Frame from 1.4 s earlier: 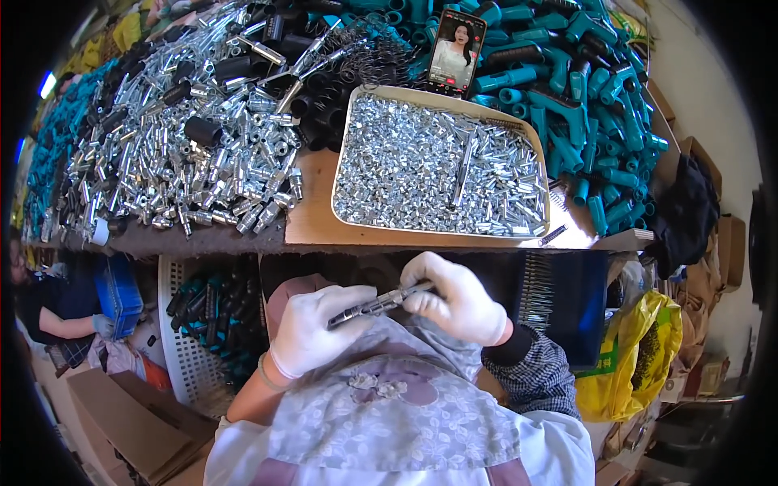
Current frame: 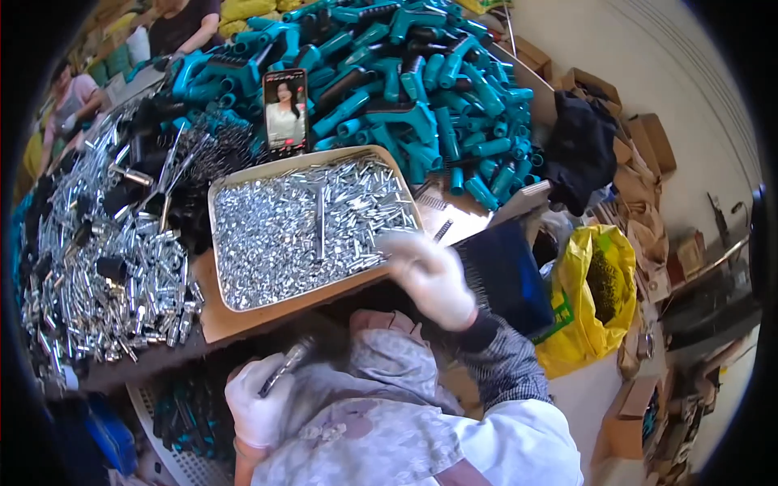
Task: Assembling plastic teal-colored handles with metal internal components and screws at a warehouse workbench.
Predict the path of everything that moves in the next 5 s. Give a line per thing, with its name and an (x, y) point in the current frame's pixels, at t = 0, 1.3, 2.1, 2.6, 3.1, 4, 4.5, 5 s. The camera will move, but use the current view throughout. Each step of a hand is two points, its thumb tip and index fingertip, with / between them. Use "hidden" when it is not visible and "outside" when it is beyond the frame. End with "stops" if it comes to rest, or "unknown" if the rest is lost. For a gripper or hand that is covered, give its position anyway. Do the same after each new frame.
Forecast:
metal valve rod assembly: (284, 368) (290, 367) (307, 394) (313, 399) hidden hidden hidden hidden
teal slotted plastic tube: hidden (393, 188) (330, 378) (339, 383) (335, 390) (329, 360) (312, 368) (300, 363)
small silver pin: hidden hidden hidden hidden hidden hidden (320, 355) (335, 341)
left hand: (286, 378)/(280, 359) (299, 380)/(289, 359) (332, 402)/(317, 370) (343, 406)/(329, 374) (356, 402)/(343, 364) (335, 386)/(318, 352) (316, 386)/(303, 360) (303, 386)/(289, 357)
right hand: (394, 266)/(382, 247) (382, 205)/(380, 174) (345, 377)/(327, 357) (352, 385)/(334, 357) (341, 384)/(320, 358) (370, 198)/(375, 197) (322, 347)/(319, 343) (338, 333)/(334, 334)

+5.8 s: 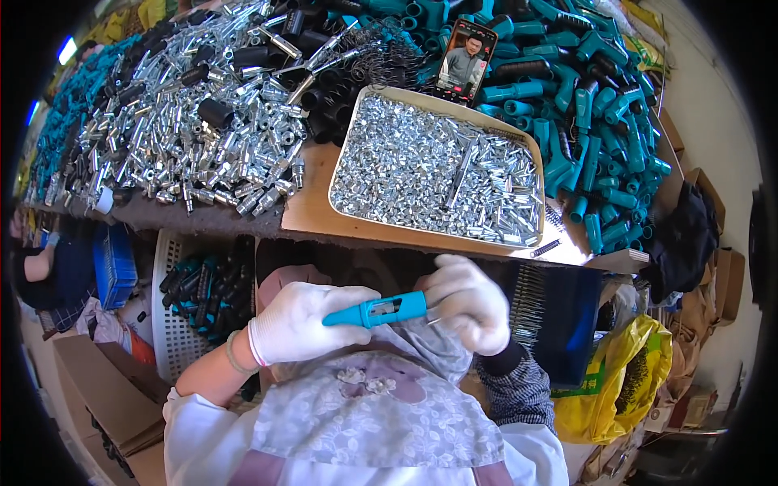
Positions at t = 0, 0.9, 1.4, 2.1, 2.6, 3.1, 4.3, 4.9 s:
teal slotted plastic tube: (379, 311) (369, 311) (367, 307) (368, 314) (387, 295) (377, 282) (376, 274) (352, 271)
small silver pin: (434, 321) (382, 306) (382, 301) hidden hidden hidden hidden hidden
left hand: (367, 338)/(374, 301) (371, 329)/(372, 292) (373, 325)/(373, 285) (362, 334)/(369, 302) (369, 319)/(375, 281) (359, 306)/(365, 265) (362, 302)/(361, 263) (348, 304)/(340, 269)
right hand: (451, 316)/(444, 313) (393, 292)/(394, 287) (391, 298)/(393, 291) (384, 302)/(396, 282) (425, 176)/(430, 175) (415, 193)/(416, 185) (453, 139)/(448, 131) (440, 119)/(445, 115)

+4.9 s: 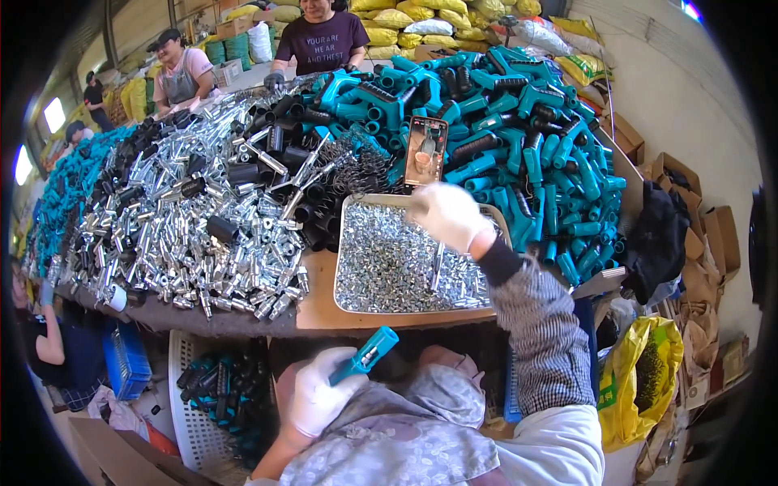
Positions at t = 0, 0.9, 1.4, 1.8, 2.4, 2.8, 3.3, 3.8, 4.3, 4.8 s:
metal valve rod assembly: hidden (359, 386) (361, 393) (354, 392) (345, 396) (339, 401) (302, 399) (280, 411) hidden hidden
teal slotted plastic tube: (366, 355) (373, 329) (380, 338) (372, 336) (361, 340) (355, 345) (294, 342) (267, 356) (364, 367) (382, 388)
black plastic sleeve: (222, 228) (222, 228) (222, 228) (222, 228) (222, 228) (222, 228) (222, 228) (227, 208) (382, 323) (391, 357)
left hand: (366, 382)/(355, 354) (368, 356)/(366, 325) (374, 366)/(370, 333) (366, 363)/(366, 333) (355, 365)/(357, 337) (349, 371)/(352, 341) (281, 360)/(301, 336) (255, 373)/(281, 354) (345, 381)/(361, 367) (383, 376)/(393, 359)
right hand: (416, 213)/(420, 207) (384, 338)/(394, 330) (383, 346)/(397, 339) (381, 347)/(387, 341) (373, 353)/(370, 347) (364, 351)/(365, 343) (295, 311)/(295, 289) (227, 225)/(240, 206) (400, 318)/(387, 284) (397, 359)/(393, 326)

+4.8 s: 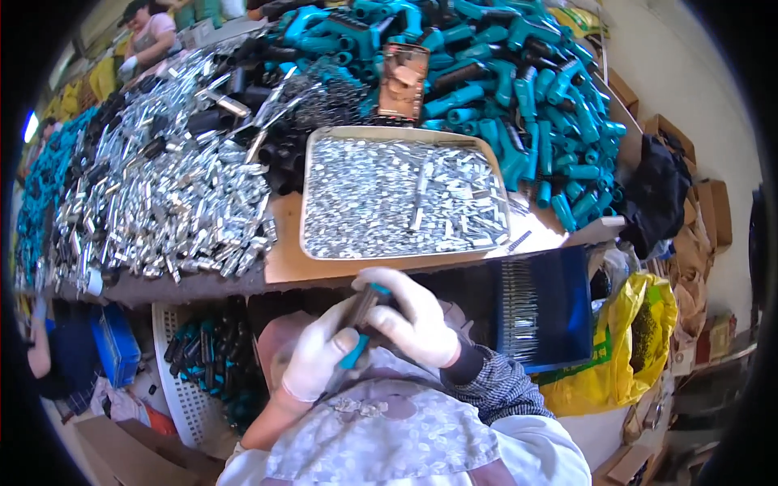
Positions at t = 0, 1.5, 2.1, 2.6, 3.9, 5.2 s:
teal slotted plastic tube: (356, 347) (377, 316) (382, 313) (347, 335) hidden hidden
black plastic sleeve: (363, 311) (376, 318) (381, 315) (368, 319) (306, 330) (331, 334)
teal pistol handle with black grip: (514, 164) hidden (480, 186) (401, 257) (375, 286) (372, 302)
long dark coil spring: (519, 241) (406, 289) (410, 284) hidden hidden hidden
left hand: (354, 335)/(367, 312) (391, 349)/(372, 301) (391, 342)/(378, 297) (377, 345)/(365, 300) (331, 350)/(319, 331) (353, 343)/(343, 324)
right hand: (370, 314)/(364, 275) (480, 187)/(488, 160) (500, 196)/(491, 170) (456, 255)/(412, 244) (435, 301)/(405, 273) (408, 385)/(396, 368)

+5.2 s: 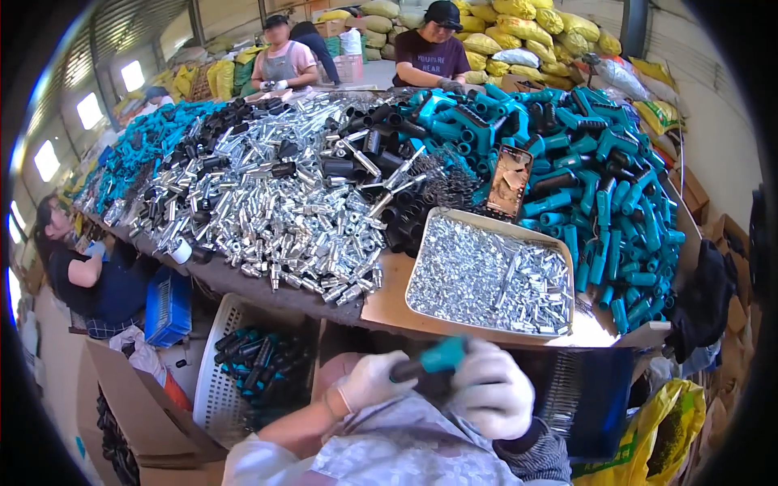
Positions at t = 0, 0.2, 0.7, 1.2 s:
black plastic sleeve: (407, 369) (410, 392) (401, 384) (407, 384)
teal pistol handle with black grip: (447, 355) (468, 388) (462, 371) (468, 370)
left hand: (416, 387)/(412, 370) (386, 395)/(396, 384) (396, 386)/(398, 375) (405, 387)/(404, 373)
right hand: (461, 420)/(459, 402) (482, 338)/(474, 354) (591, 238)/(590, 238) (597, 228)/(592, 224)

